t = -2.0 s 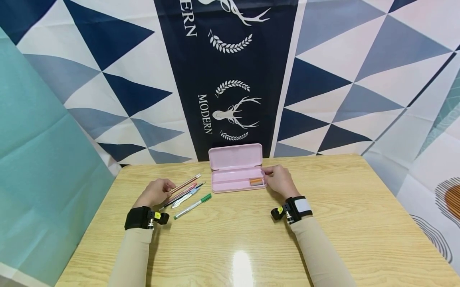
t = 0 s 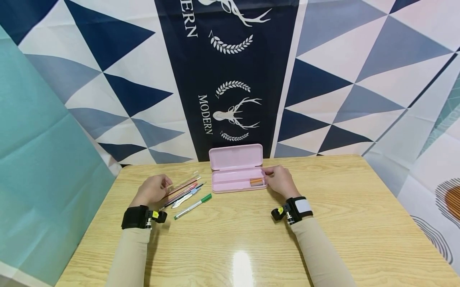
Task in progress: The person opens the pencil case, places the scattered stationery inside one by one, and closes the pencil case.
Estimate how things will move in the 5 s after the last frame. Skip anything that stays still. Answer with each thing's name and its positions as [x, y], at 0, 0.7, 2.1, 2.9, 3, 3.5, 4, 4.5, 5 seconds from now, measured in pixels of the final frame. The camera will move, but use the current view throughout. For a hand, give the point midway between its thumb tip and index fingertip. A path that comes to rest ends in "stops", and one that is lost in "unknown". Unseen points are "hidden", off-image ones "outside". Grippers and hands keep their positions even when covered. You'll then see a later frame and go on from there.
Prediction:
yellow pencil with white eraser: [178, 183] [177, 177] [192, 173] [206, 171] [207, 171] [213, 171] [218, 173] [223, 174] [232, 175]
left hand: [177, 187] [175, 183] [191, 177] [203, 174] [205, 174] [211, 174] [215, 174] [222, 176] [230, 177]

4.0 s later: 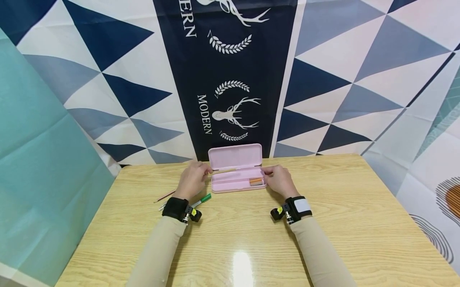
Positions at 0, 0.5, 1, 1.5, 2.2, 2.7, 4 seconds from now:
yellow pencil with white eraser: [217, 173] [223, 174] [231, 174] [235, 177] stops
left hand: [214, 174] [221, 175] [229, 177] [232, 178] [237, 178] stops

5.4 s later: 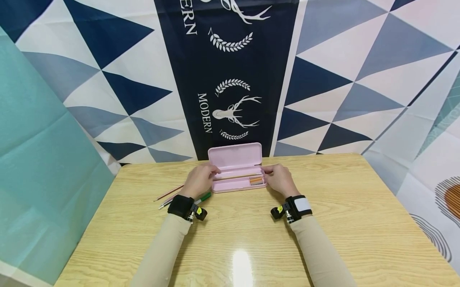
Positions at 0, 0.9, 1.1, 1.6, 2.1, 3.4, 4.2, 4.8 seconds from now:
left hand: [225, 174] [210, 177] [206, 178] [199, 179] [192, 183] [185, 189] [186, 189] [184, 183]

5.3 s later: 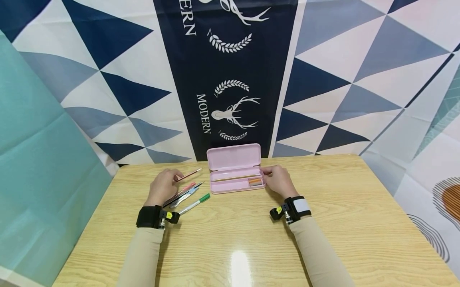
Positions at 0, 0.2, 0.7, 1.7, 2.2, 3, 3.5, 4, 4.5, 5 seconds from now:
red pencil with white eraser: [180, 179] [183, 178] [191, 175] [207, 174] [214, 174] [224, 174] [230, 173] [235, 174] stops
left hand: [186, 182] [190, 181] [197, 177] [211, 177] [217, 175] [227, 176] [232, 176] [236, 176] [239, 176] [242, 177]

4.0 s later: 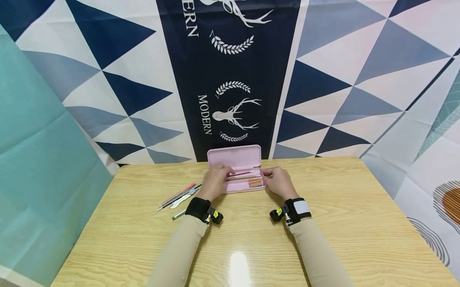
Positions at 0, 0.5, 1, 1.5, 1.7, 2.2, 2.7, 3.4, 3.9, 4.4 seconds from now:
left hand: [236, 177] [240, 177] [242, 178] [242, 178] [242, 178] [243, 179] [242, 178] [238, 175] [228, 176] [219, 175]

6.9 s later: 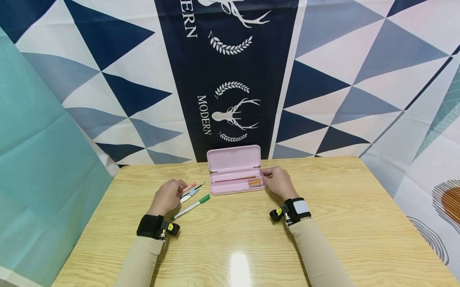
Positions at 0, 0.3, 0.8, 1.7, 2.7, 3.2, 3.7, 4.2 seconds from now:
pink pen: [183, 191] [183, 191] [185, 191] [186, 180] [200, 174] [205, 173] [212, 171] [221, 169]
left hand: [190, 191] [190, 192] [193, 190] [195, 179] [209, 175] [214, 174] [223, 173] [230, 171]

